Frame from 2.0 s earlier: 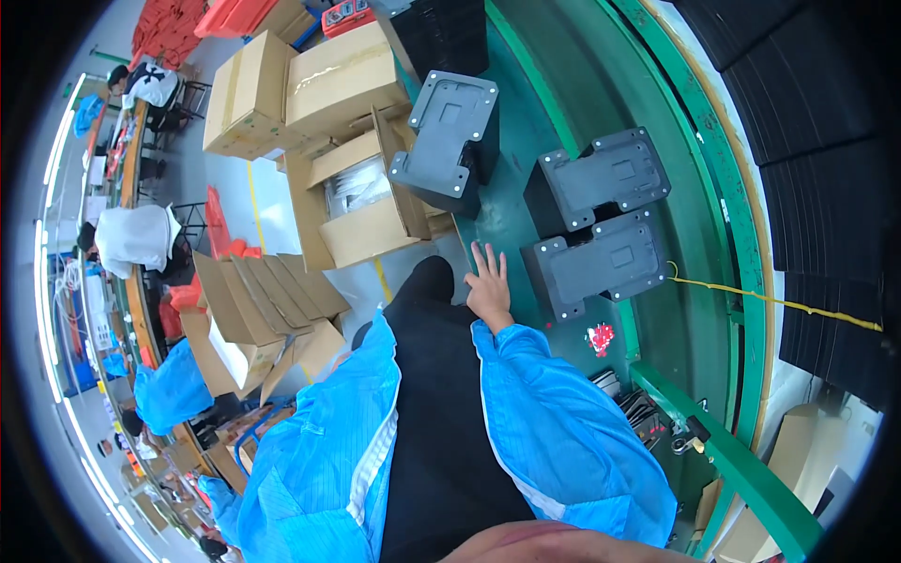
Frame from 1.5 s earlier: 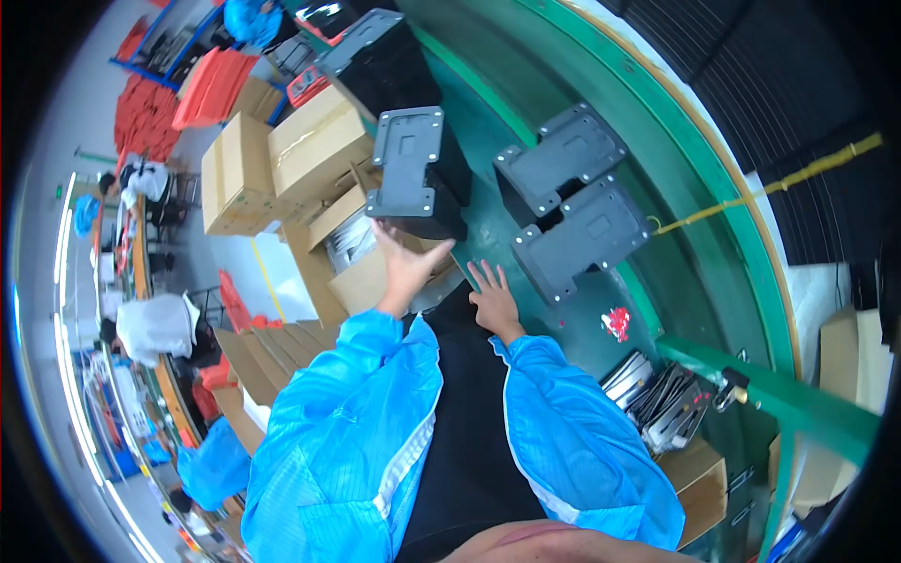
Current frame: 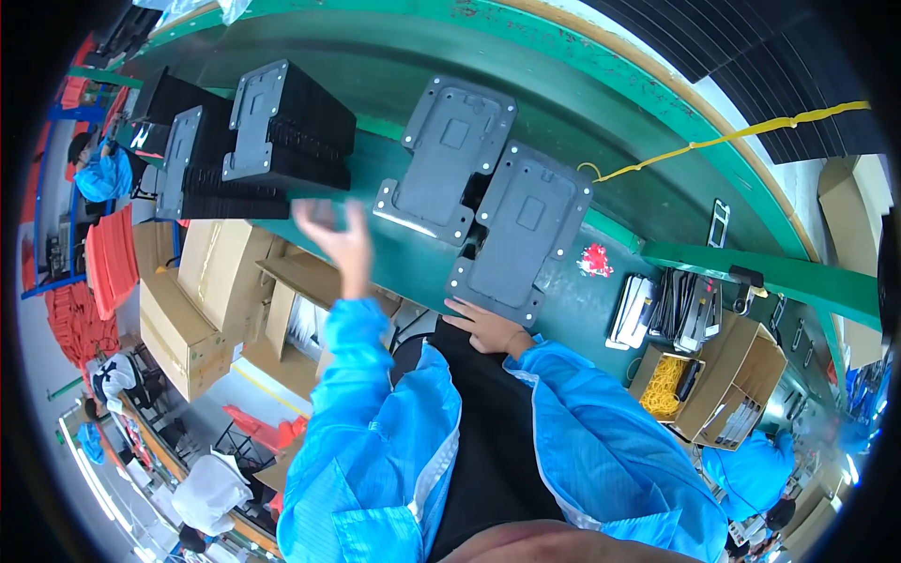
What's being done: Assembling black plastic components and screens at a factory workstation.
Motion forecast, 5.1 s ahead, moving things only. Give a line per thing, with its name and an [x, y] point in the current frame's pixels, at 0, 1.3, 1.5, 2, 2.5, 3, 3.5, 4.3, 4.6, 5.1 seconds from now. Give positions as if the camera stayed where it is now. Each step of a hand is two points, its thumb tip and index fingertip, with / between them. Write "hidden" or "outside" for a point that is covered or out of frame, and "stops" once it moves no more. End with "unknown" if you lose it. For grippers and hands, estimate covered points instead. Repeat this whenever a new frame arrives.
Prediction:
stack of black plastic trays: [448, 158] [369, 192] [339, 205] [342, 115] [351, 113] stops
stack of black plastic trays: [521, 232] [521, 232] [521, 232] [521, 232] [503, 223] [503, 291] [486, 290] [509, 256] [520, 260] [524, 247]
single black plastic tray: [521, 232] [521, 232] [521, 232] [521, 232] [510, 225] [506, 299] [488, 301] [519, 266] [533, 264] [534, 249]
left hand: [360, 204]/[297, 200] [396, 256]/[376, 233] [405, 243]/[354, 243] [396, 166]/[326, 191] [524, 304]/[501, 269] [443, 262]/[446, 229] [441, 250]/[443, 220] [425, 255]/[427, 239] [436, 220]/[453, 205] [465, 211]/[474, 195]
right hand: [473, 337]/[444, 318] [470, 338]/[441, 324] [468, 339]/[440, 323] [470, 336]/[444, 320] [582, 201]/[566, 194] [552, 296]/[547, 290] [545, 305]/[554, 287] [516, 322]/[546, 302] [506, 322]/[566, 307] [555, 306]/[561, 277]

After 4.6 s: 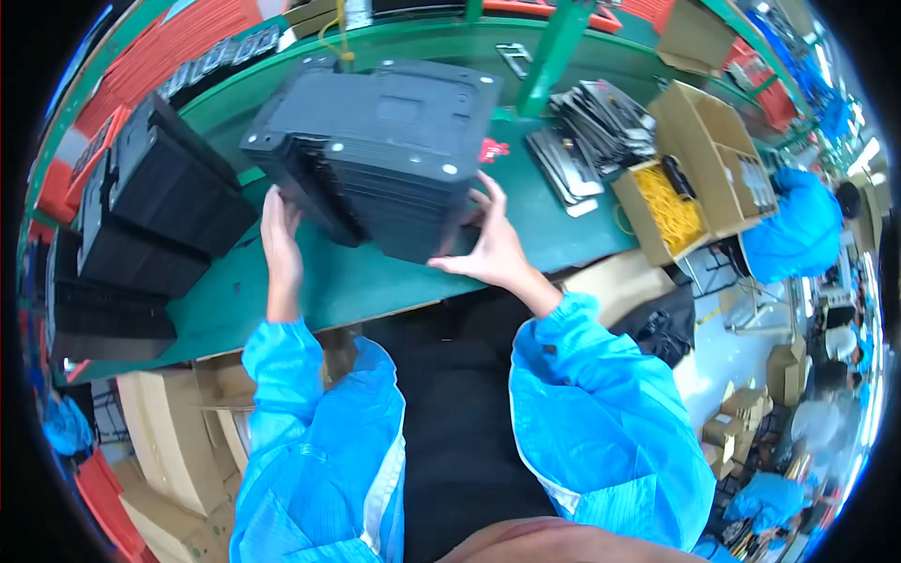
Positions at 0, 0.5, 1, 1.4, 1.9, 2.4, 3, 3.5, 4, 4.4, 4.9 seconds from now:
stack of black plastic trays: [176, 180] [176, 180] [176, 180] [176, 180] [176, 180] [176, 180] [176, 180] [176, 180] [176, 180] [176, 180] [149, 192]
silver metal phone frame: [515, 59] [515, 59] [515, 59] [515, 59] [515, 59] [464, 56] [447, 63] [377, 83] [334, 122] [369, 107] [369, 107]
left hand: [270, 202]/[285, 185] [306, 186]/[311, 172] [326, 128]/[343, 133] [297, 124]/[333, 126] [315, 79]/[357, 80] [305, 85]/[345, 81] [300, 94]/[341, 87] [197, 145]/[243, 47] [303, 231]/[240, 85] [224, 215]/[148, 254] [190, 228]/[120, 277]
right hand: [436, 261]/[484, 174] [476, 194]/[458, 167] [430, 134]/[423, 133] [416, 130]/[406, 134] [391, 73]/[377, 84] [460, 50]/[467, 48] [462, 53]/[469, 58] [415, 19]/[434, 17] [333, 107]/[382, 95] [492, 110]/[456, 74] [613, 80]/[594, 76]

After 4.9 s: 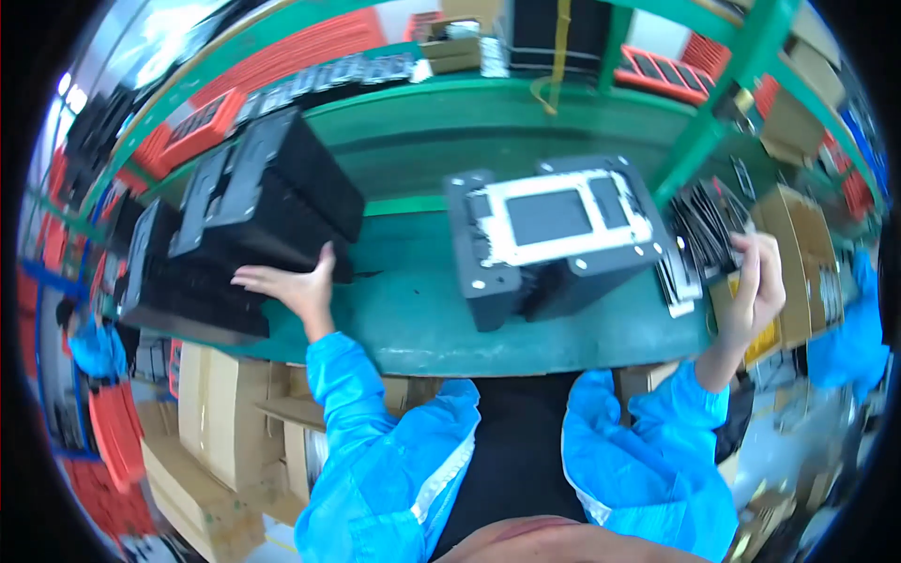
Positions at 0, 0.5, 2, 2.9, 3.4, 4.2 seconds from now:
black phone screen: [680, 270] [669, 244] [570, 358] [561, 199] [545, 218] [547, 221]
left hand: [329, 245]/[241, 270] [320, 257]/[258, 273] [627, 440]/[641, 323] [620, 218]/[584, 109] [608, 240]/[571, 117] [522, 227]/[504, 149]
right hand: [745, 247]/[732, 238] [675, 270]/[681, 259] [638, 421]/[638, 389] [698, 151]/[648, 115] [660, 198]/[634, 109] [664, 197]/[633, 106]

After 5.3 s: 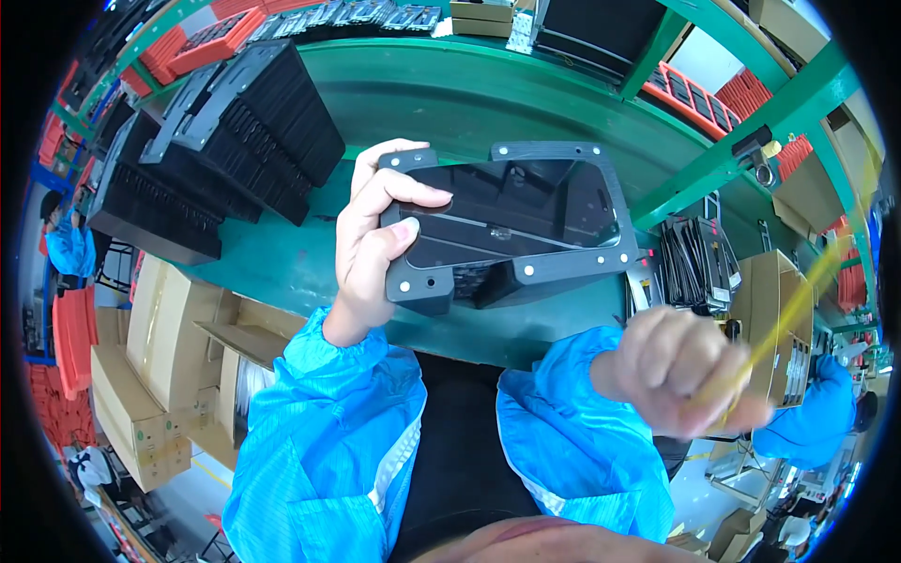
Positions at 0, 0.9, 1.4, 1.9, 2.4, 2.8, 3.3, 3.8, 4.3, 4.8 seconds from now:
single black plastic tray: [507, 218] [499, 219] [444, 147] [403, 155] [397, 238] stops
black phone screen: [510, 211] [503, 213] [447, 222] [417, 228] [399, 232] stops
thin pick tool on yellow cord: [690, 408] [488, 309] [739, 350] [628, 131] hidden hidden hidden hidden hidden hidden
white packing sheet: hidden hidden hidden hidden hidden hidden [284, 418] [290, 417] [313, 375] [295, 374]
left hand: [404, 237]/[440, 200] [437, 312]/[434, 207] [350, 167]/[373, 147] [367, 236]/[354, 214] [358, 292]/[323, 258] [236, 439]/[244, 439] [238, 453]/[219, 460] [292, 449]/[286, 453] [309, 395]/[304, 397] [298, 458]/[293, 458]
right hand: [771, 396]/[699, 401] [478, 427]/[497, 410] [758, 372]/[693, 361] [656, 130]/[652, 128] [680, 210]/[668, 199] [681, 246]/[670, 219] [666, 251]/[664, 224] [617, 225]/[617, 203] [602, 224]/[603, 201] [614, 232]/[613, 209]

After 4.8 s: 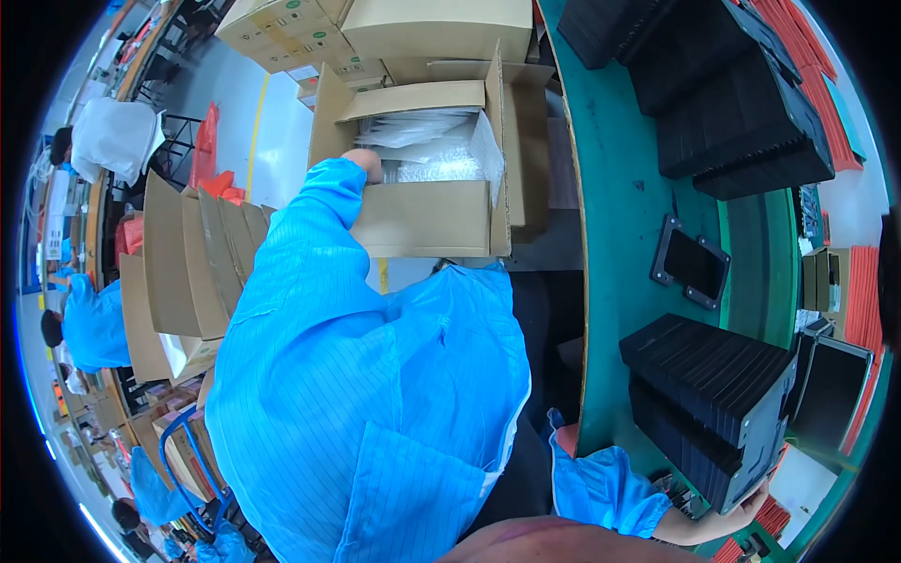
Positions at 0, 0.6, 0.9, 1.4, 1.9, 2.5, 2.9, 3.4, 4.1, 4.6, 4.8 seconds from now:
bundle of bubble-wrapped parts: [374, 163] [380, 157] [388, 154] [383, 118] [387, 105] [386, 99] [354, 158] [607, 244] [619, 339] [663, 444] outside
left hand: [375, 178]/[369, 171] [382, 182]/[390, 180] [393, 149]/[382, 139] [396, 127]/[355, 105] [380, 123]/[378, 98] [387, 120]/[369, 91] [350, 146]/[349, 131] [502, 161]/[583, 171] [626, 334]/[634, 322] [693, 468]/[727, 401] [723, 395]/[751, 357]
right hand: [759, 463]/[765, 454] [756, 477]/[766, 467] [756, 486]/[762, 477] [747, 473]/[764, 465] [739, 480]/[761, 475] [747, 477]/[762, 466] [748, 497]/[753, 485] [726, 555]/[739, 545] [641, 378]/[699, 360] [658, 518]/[698, 463] outside

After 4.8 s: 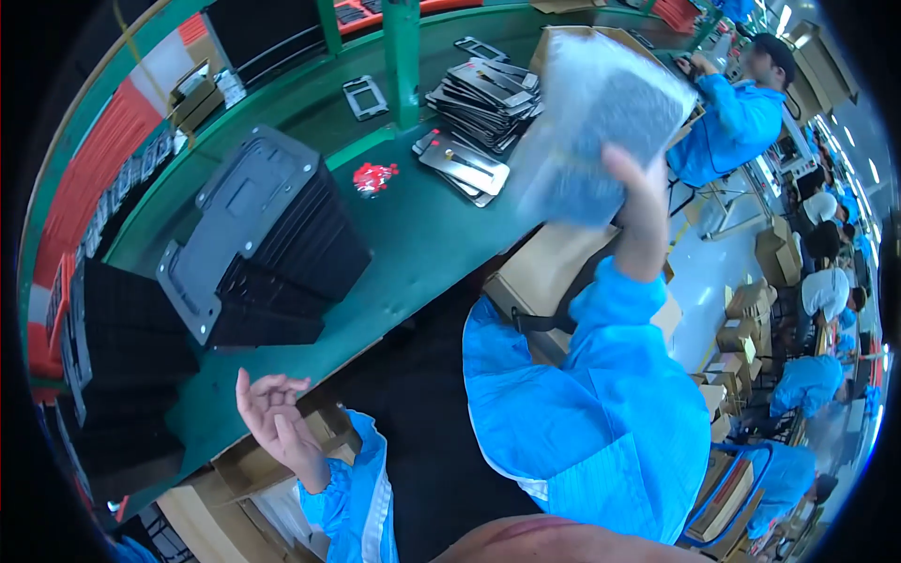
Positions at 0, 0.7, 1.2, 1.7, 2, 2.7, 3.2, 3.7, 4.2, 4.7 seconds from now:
stack of black plastic trays: [265, 246] [265, 246] [260, 250] [249, 230] [259, 230] [250, 234] stops
silver metal phone frame: [365, 97] [365, 97] [365, 97] [329, 105] [335, 113] [191, 224] [185, 236] [207, 199] stops
black phone screen: [463, 163] [463, 163] [463, 163] hidden hidden hidden hidden [449, 161] [388, 280] [340, 302]
left hand: [276, 419]/[241, 366] [256, 374]/[208, 362] [301, 308]/[287, 300] [280, 292]/[268, 284] [277, 298]/[261, 291] [203, 313]/[118, 295] [192, 311]/[132, 254] [311, 352]/[317, 341] [411, 314]/[359, 256] [314, 317]/[337, 278]
right hand: [607, 152]/[603, 94] [594, 97]/[612, 63] [324, 291]/[347, 213] [315, 96]/[313, 94] [327, 103]/[332, 98] [184, 191]/[199, 174] [181, 206]/[199, 181] [442, 183]/[442, 168] [373, 263]/[361, 246] [358, 178]/[368, 179]

